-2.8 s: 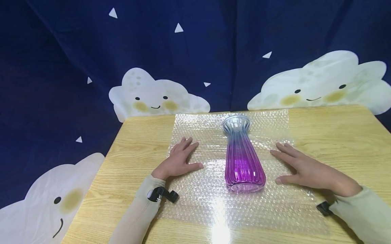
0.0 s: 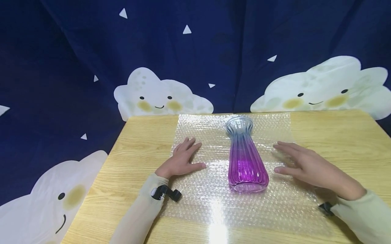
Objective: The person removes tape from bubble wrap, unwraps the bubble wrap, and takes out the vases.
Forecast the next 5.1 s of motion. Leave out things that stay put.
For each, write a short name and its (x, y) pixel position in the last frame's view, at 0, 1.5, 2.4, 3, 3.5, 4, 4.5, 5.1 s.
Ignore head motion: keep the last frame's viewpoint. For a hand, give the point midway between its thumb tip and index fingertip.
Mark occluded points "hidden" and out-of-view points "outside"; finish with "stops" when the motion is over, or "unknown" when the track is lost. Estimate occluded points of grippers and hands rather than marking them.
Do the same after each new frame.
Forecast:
right hand: (275, 157) (262, 142) (256, 140) (253, 139) (252, 137) (249, 137) stops

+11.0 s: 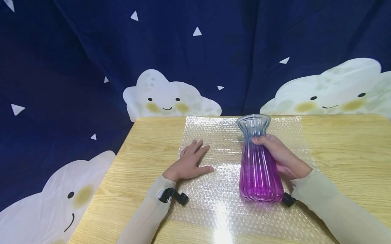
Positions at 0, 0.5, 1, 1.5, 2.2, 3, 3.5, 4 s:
blue and purple ribbed glass vase: (258, 162) (259, 163) (258, 163) (258, 164) (255, 167) (252, 170) (250, 172) (249, 173)
right hand: (251, 140) (252, 140) (252, 140) (254, 139) (250, 144) (244, 153) (243, 157) (244, 160)

